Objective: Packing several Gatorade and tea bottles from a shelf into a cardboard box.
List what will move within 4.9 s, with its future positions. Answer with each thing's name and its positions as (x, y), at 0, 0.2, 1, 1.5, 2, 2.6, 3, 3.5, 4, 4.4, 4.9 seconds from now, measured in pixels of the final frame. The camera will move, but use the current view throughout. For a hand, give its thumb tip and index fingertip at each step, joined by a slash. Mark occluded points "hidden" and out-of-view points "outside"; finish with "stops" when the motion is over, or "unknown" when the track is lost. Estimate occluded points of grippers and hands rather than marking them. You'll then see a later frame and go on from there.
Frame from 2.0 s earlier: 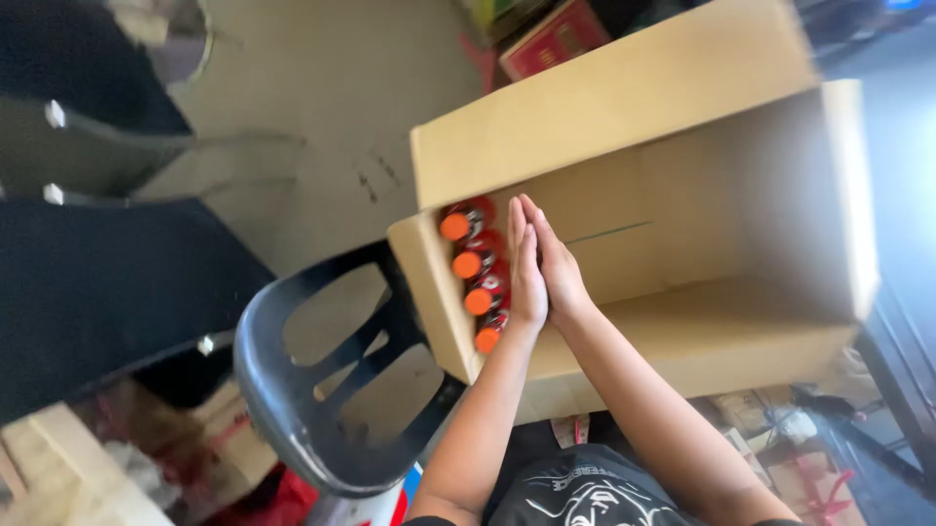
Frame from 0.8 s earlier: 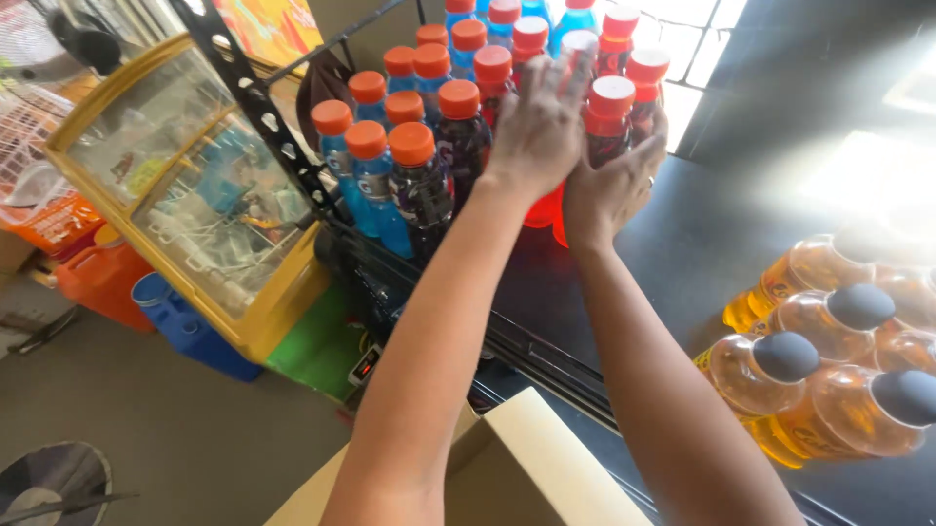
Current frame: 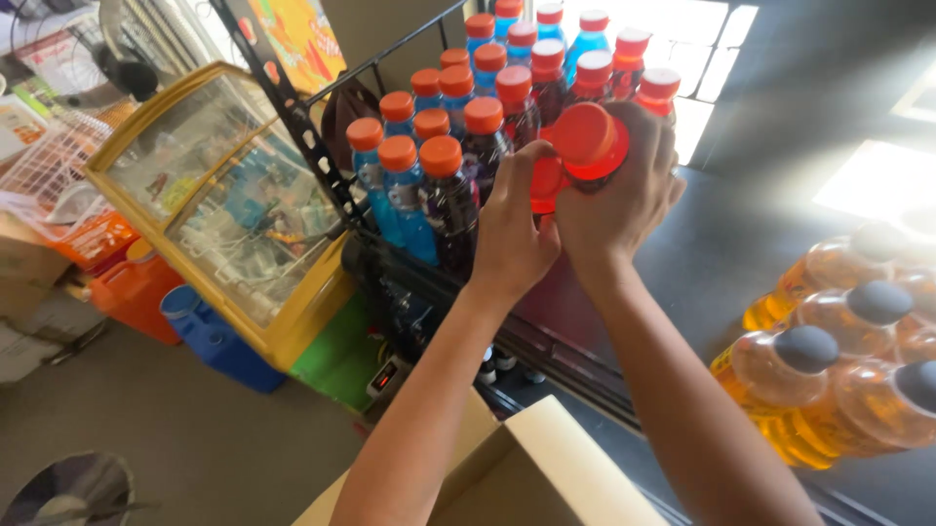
red Gatorade bottle: (547, 178) (510, 243) (355, 478) outside (363, 506) (379, 470) stops
red Gatorade bottle: (591, 153) (586, 245) (388, 508) outside outside (380, 507) stops
red Gatorade bottle: (589, 88) (589, 88) (589, 88) (589, 88) (589, 88) (589, 88) (589, 88) (589, 88) (589, 88) (519, 13) (522, 11)
red Gatorade bottle: (654, 102) (654, 102) (654, 102) (654, 102) (654, 102) (654, 102) (654, 102) (654, 102) (654, 102) (564, 3) (587, 2)
left hand: (549, 203)/(546, 141) (506, 275)/(478, 228) (335, 513)/(298, 475) outside/(356, 524) outside/(362, 511) outside/(299, 521) (374, 475)/(366, 463) (509, 16)/outside outside outside outside
right hand: (569, 160)/(614, 117) (535, 218)/(590, 194) (408, 511)/(420, 466) outside/(422, 513) outside/(387, 521) outside/(449, 489) (453, 452)/(461, 450) outside outside outside outside

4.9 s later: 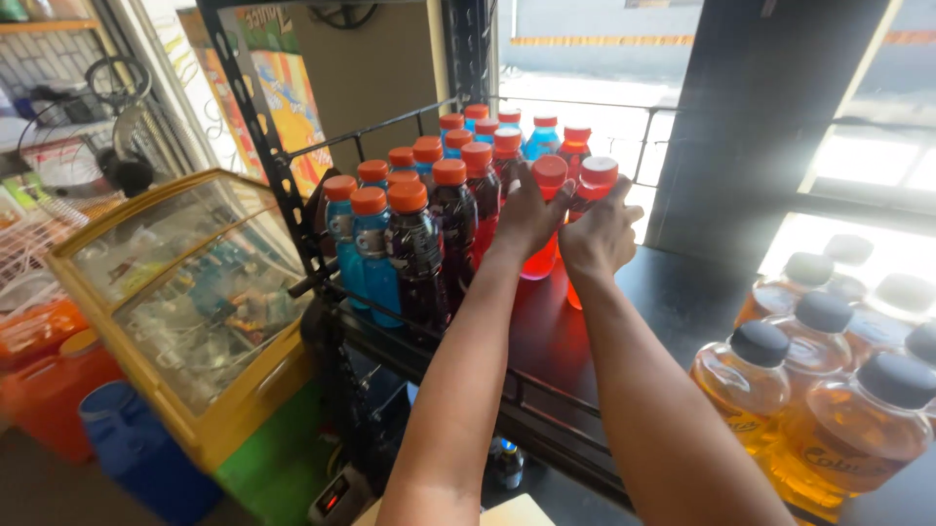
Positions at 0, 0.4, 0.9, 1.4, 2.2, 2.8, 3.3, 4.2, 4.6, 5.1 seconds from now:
red Gatorade bottle: (543, 219) (506, 287) (315, 481) outside outside outside outside hidden hidden hidden
red Gatorade bottle: (589, 226) (531, 249) (278, 504) outside outside outside outside hidden hidden hidden
red Gatorade bottle: (573, 153) (573, 153) (573, 153) (573, 153) (573, 153) (573, 153) (573, 153) (573, 153) (573, 153) (541, 160)
left hand: (571, 183)/(531, 163) (510, 247)/(488, 237) (280, 461)/(277, 421) outside outside outside outside (561, 311)/(560, 289) (544, 339)/(542, 333) (539, 326)/(529, 310)
right hand: (571, 215)/(620, 184) (534, 277)/(578, 209) (390, 475)/(409, 370) outside outside outside outside (570, 246)/(608, 218) (549, 244)/(613, 222) (531, 245)/(574, 235)

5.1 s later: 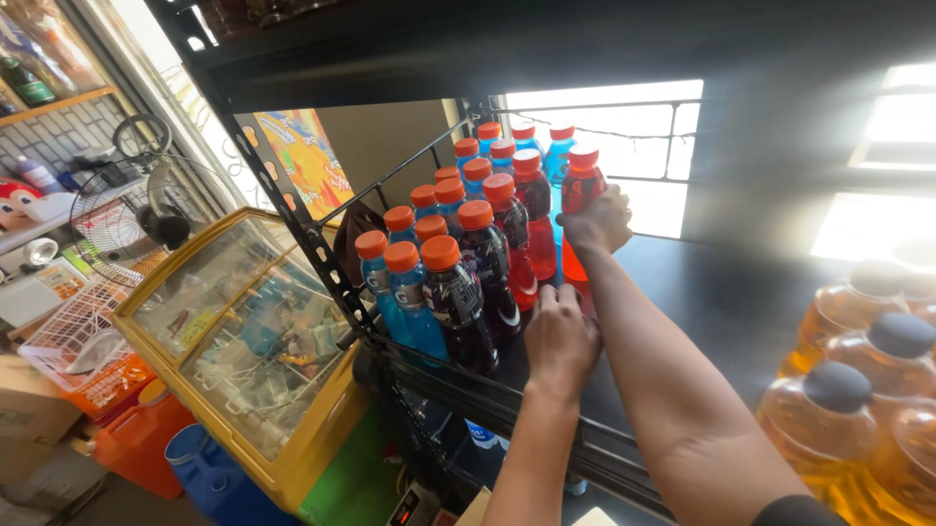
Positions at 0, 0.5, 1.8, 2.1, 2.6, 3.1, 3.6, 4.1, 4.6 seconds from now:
red Gatorade bottle: (581, 212) (574, 290) (556, 287) (575, 292) (639, 447) outside outside outside outside
red Gatorade bottle: (534, 212) (534, 212) (556, 195) (585, 225) (707, 357) outside outside outside outside
left hand: (589, 318)/(573, 301) (604, 312)/(521, 267) (597, 278)/(518, 234) (606, 301)/(544, 259) (668, 423)/(601, 385) outside outside outside outside
right hand: (557, 218)/(602, 196) (574, 303)/(588, 280) (536, 189)/(563, 170) (562, 222)/(571, 208) (656, 337)/(698, 321) unknown

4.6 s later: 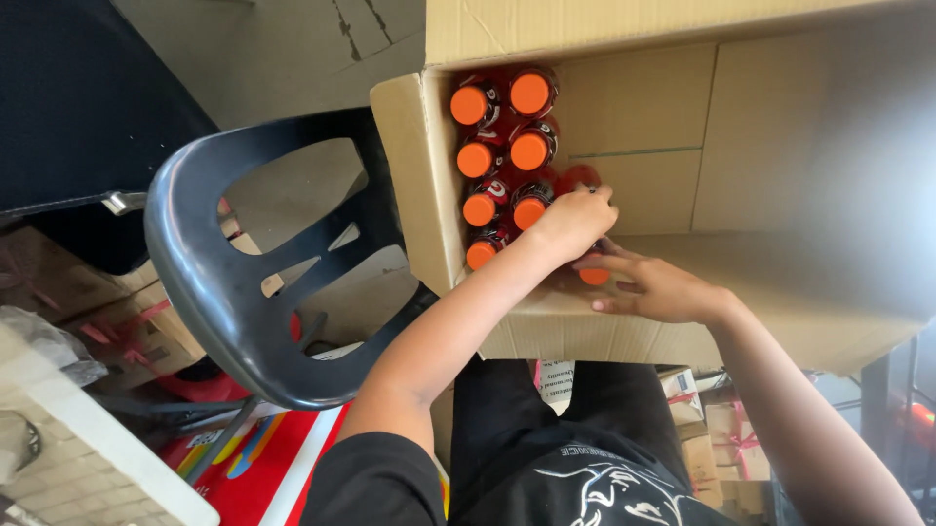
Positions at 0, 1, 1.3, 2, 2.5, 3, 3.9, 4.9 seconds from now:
red Gatorade bottle: (581, 197) (556, 201) (555, 201) hidden hidden (563, 190) stops
red Gatorade bottle: (592, 266) hidden hidden (573, 224) stops
left hand: (597, 226)/(599, 220) (585, 229)/(581, 201) (592, 234)/(589, 197) (673, 164)/(699, 93) (697, 127)/(674, 26) unknown
right hand: (593, 308)/(580, 264) (570, 174)/(547, 187) (576, 189)/(561, 202) (696, 208)/(721, 174) (885, 187)/outside outside unknown

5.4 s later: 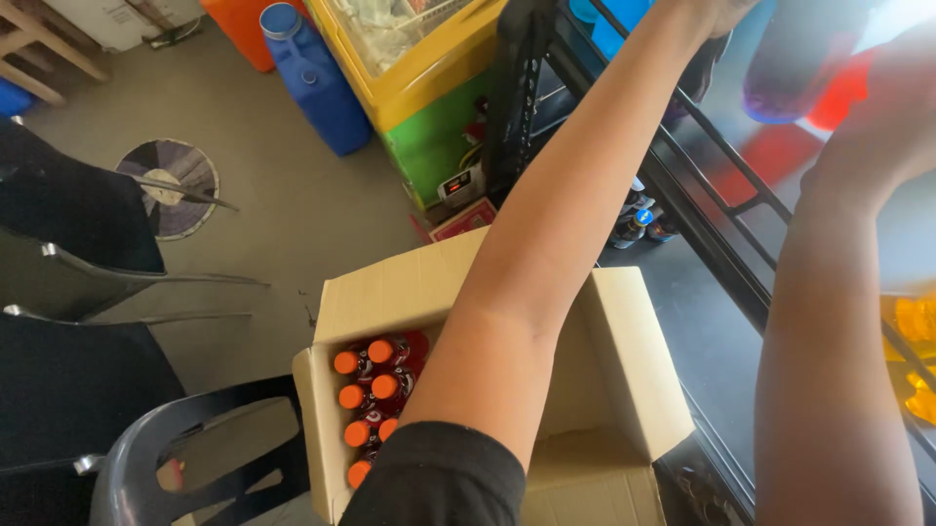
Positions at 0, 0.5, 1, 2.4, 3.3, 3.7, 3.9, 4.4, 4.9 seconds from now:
red Gatorade bottle: (856, 88) outside outside (558, 331) (454, 358) stops
dark purple Gatorade bottle: (783, 18) (790, 34) outside (491, 294) (442, 297) (432, 313) stops
dark purple Gatorade bottle: outside outside outside outside outside outside outside outside (698, 39)
right hand: (911, 51)/(868, 68) (906, 24)/outside (925, 111)/(935, 100) (541, 321)/(566, 311) (468, 315)/(479, 311) (459, 286)/(446, 301) (468, 280)/(478, 287) (660, 132)/(729, 81) (620, 81)/(687, 68)

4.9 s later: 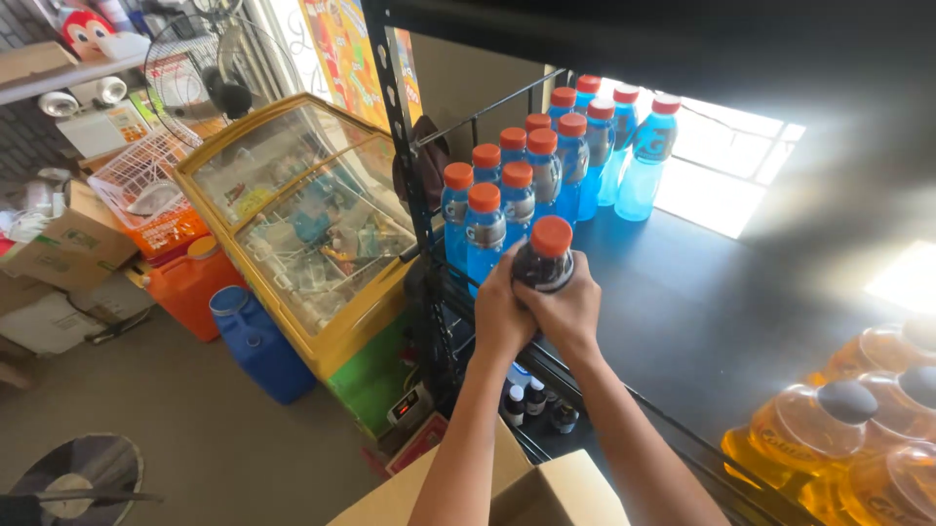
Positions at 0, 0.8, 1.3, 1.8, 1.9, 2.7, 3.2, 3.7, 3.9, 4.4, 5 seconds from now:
dark purple Gatorade bottle: (544, 266) (482, 466) (440, 477) (427, 483) (421, 488) hidden hidden hidden hidden hidden hidden
blue Gatorade bottle: (648, 158) (648, 158) (648, 158) (648, 158) (648, 158) (648, 158) (580, 148) (561, 194) (536, 242) (519, 248) (522, 244)
left hand: (534, 285)/(511, 234) (494, 501)/(473, 454) (432, 525)/(405, 497) (429, 520)/(403, 496) (423, 519)/(395, 495) (557, 316)/(533, 285) (548, 301)/(521, 287) (561, 314)/(496, 250) (568, 318)/(489, 249) (551, 296)/(515, 259) (550, 299)/(519, 261)
right hand: (513, 280)/(556, 261) (487, 494)/(503, 441) (454, 499)/(466, 455) (456, 513)/(473, 457) (462, 520)/(489, 463) (559, 192)/(591, 165) (565, 178)/(610, 155) (553, 223)/(581, 209) (548, 284)/(548, 271) (479, 176)/(473, 144) (527, 227)/(558, 206)

